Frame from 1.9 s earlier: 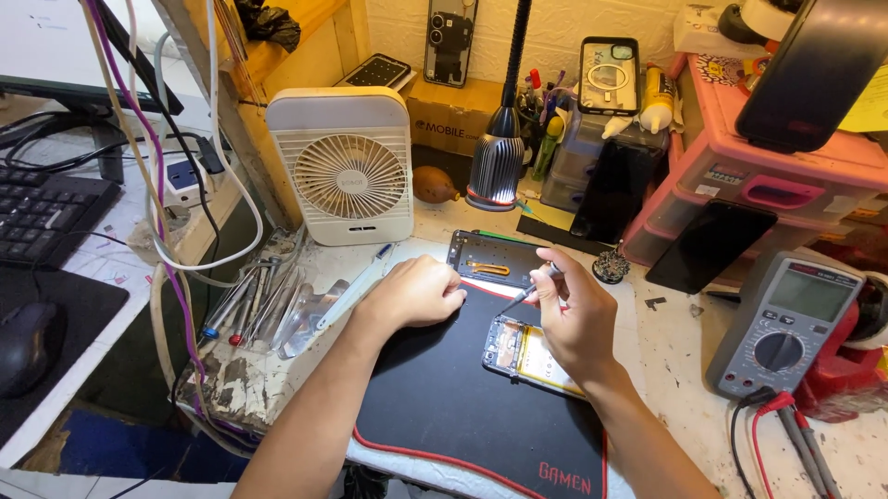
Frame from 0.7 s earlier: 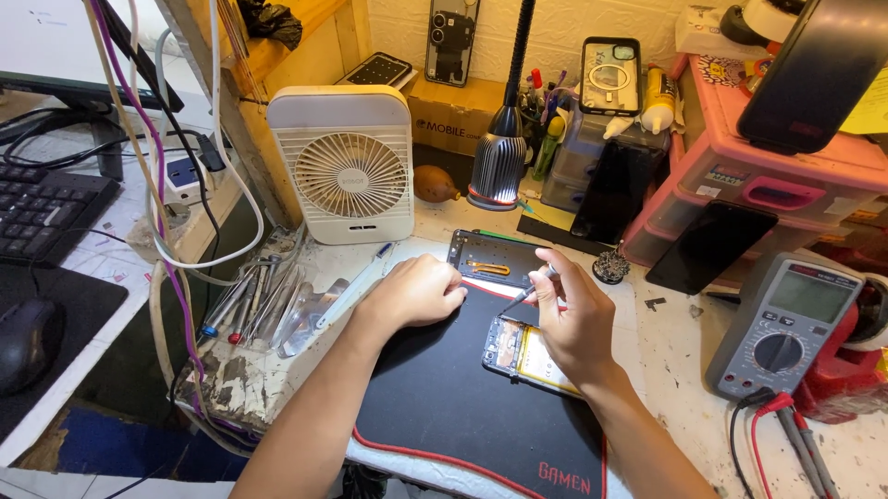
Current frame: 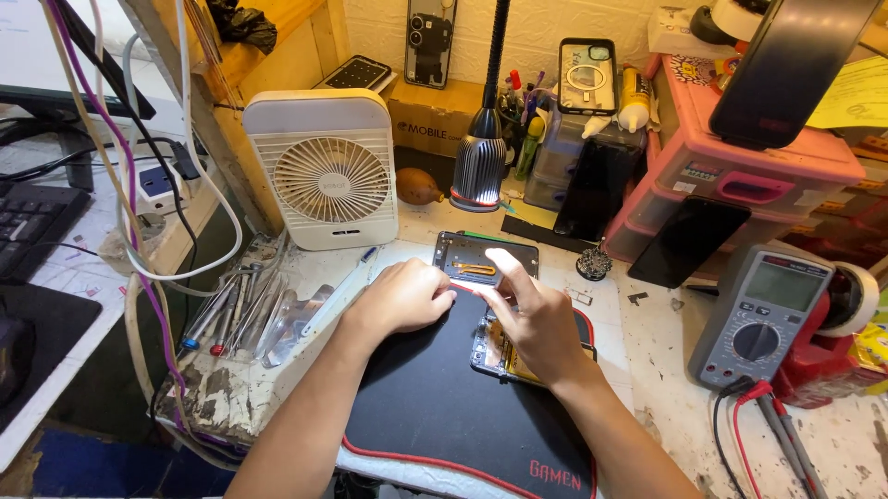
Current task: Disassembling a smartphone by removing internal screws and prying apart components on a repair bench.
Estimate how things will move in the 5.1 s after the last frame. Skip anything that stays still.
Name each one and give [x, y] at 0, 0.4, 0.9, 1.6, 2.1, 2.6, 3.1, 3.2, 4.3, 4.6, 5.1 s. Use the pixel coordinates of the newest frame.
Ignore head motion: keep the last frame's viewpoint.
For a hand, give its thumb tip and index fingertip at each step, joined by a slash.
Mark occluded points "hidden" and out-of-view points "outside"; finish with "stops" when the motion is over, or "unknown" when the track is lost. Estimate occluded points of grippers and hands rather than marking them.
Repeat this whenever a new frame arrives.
silver precision screwdriver: [497, 288] [494, 288] [499, 288] [498, 290] [500, 290] [501, 289] [501, 290] [501, 289] [519, 290] [519, 291] [533, 272]
left hand: [447, 293]/[428, 311] [448, 294]/[431, 312] [449, 296]/[431, 313] [450, 295]/[435, 314] [451, 297]/[437, 313] [450, 297]/[438, 313] [450, 297]/[438, 311] [451, 296]/[439, 309] [454, 294]/[455, 298] [456, 296]/[458, 297] [486, 286]/[491, 284]
right hand: [486, 291]/[489, 254] [490, 298]/[487, 245] [492, 304]/[487, 251] [491, 317]/[490, 260] [486, 317]/[491, 268] [487, 322]/[493, 271] [482, 320]/[489, 268] [485, 310]/[492, 264] [515, 293]/[535, 260] [517, 290]/[536, 261] [531, 266]/[550, 250]

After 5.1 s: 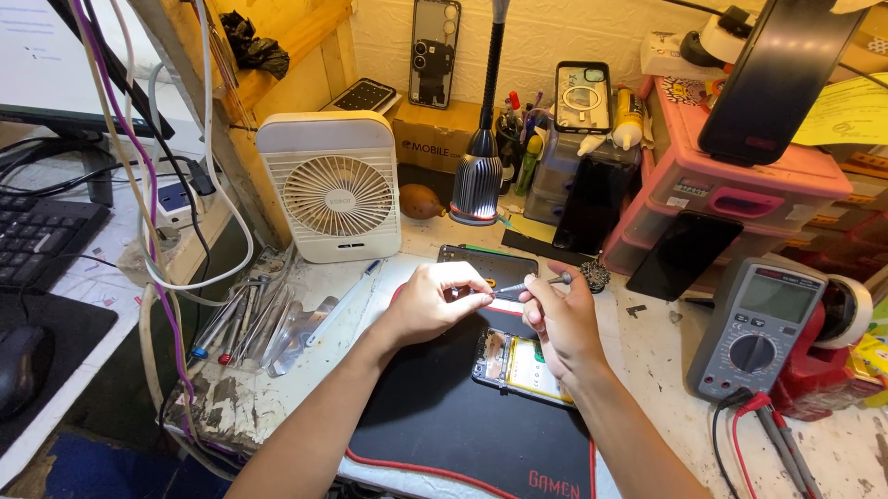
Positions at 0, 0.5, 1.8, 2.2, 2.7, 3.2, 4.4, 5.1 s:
silver precision screwdriver: [533, 284] [532, 282] [538, 281] [546, 280] [538, 296] [521, 304] [441, 306] [439, 303]
left hand: [486, 297]/[492, 295] [483, 297]/[489, 297] [473, 328]/[438, 321] [458, 314]/[425, 318] [466, 313]/[446, 320] [472, 334]/[480, 328] [469, 331]/[468, 339] [469, 329]/[471, 337]
right hand: [531, 278]/[550, 263] [530, 278]/[553, 260] [539, 278]/[560, 255] [543, 277]/[568, 249] [539, 300]/[550, 257] [522, 312]/[525, 267] [506, 386]/[511, 330] [508, 385]/[509, 332]

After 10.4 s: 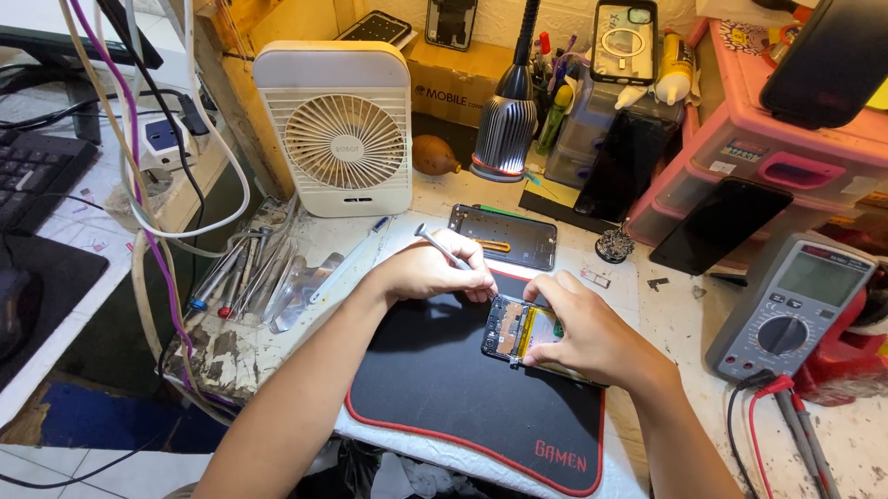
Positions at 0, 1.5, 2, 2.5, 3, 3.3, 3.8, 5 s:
right hand: [518, 361]/[524, 301] [519, 361]/[527, 304] [522, 362]/[501, 290] [516, 359]/[494, 290] [516, 355]/[498, 291] [514, 357]/[496, 293] [517, 353]/[502, 292] [518, 353]/[504, 292]

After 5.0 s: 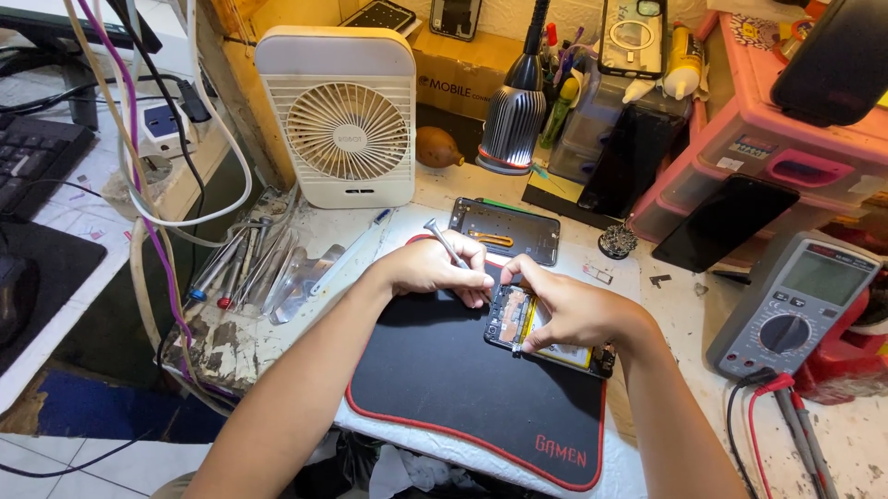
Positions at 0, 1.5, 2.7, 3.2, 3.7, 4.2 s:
silver precision screwdriver: [455, 258] [460, 262] [445, 242] [420, 210] [413, 204] [420, 215]
small black motherboard cover: [495, 315] [500, 313] [537, 380] [532, 377] [444, 280] [409, 271]
left hand: [494, 288]/[484, 292] [494, 292]/[486, 294] [486, 263]/[479, 269] [459, 205]/[452, 224] [450, 192]/[444, 202] [446, 193]/[435, 203]
right hand: [520, 347]/[506, 286] [527, 348]/[510, 286] [521, 342]/[513, 299] [545, 389]/[550, 391] [449, 297]/[451, 272] [446, 242]/[451, 235]

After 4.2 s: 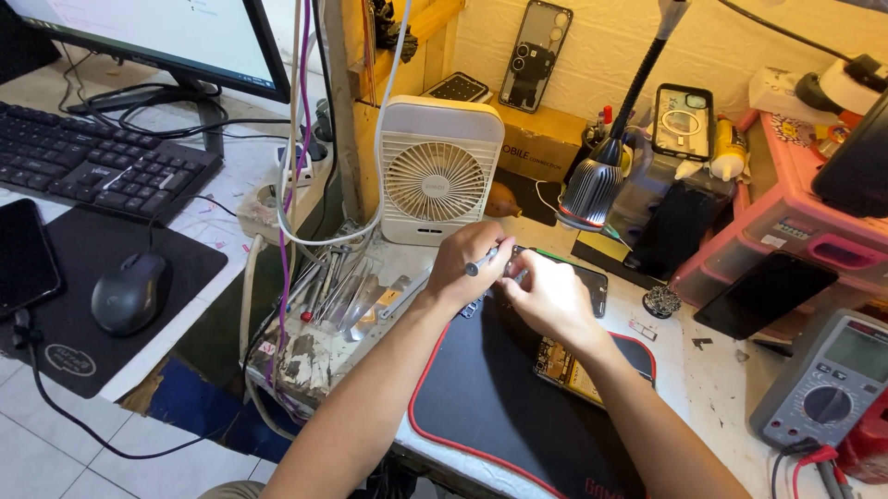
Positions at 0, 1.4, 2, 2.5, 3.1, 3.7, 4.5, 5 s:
silver precision screwdriver: [487, 258] [524, 288] [514, 293] [516, 293] [517, 296] [515, 294] [521, 286] [512, 286]
opened smartphone with exposed battery: [586, 377] [602, 340] [584, 333] stops
left hand: [513, 241]/[501, 249] [564, 287]/[557, 308] [549, 305]/[559, 313] [555, 308]/[560, 312] [562, 308]/[554, 315] [559, 305]/[553, 314] [565, 282]/[557, 295] [554, 282]/[549, 296]
right hand: [508, 284]/[511, 279] [588, 333]/[586, 322] [582, 325]/[591, 315] [584, 327]/[595, 317] [583, 326]/[594, 319] [583, 327]/[595, 323] [568, 335]/[600, 343] [571, 334]/[596, 339]

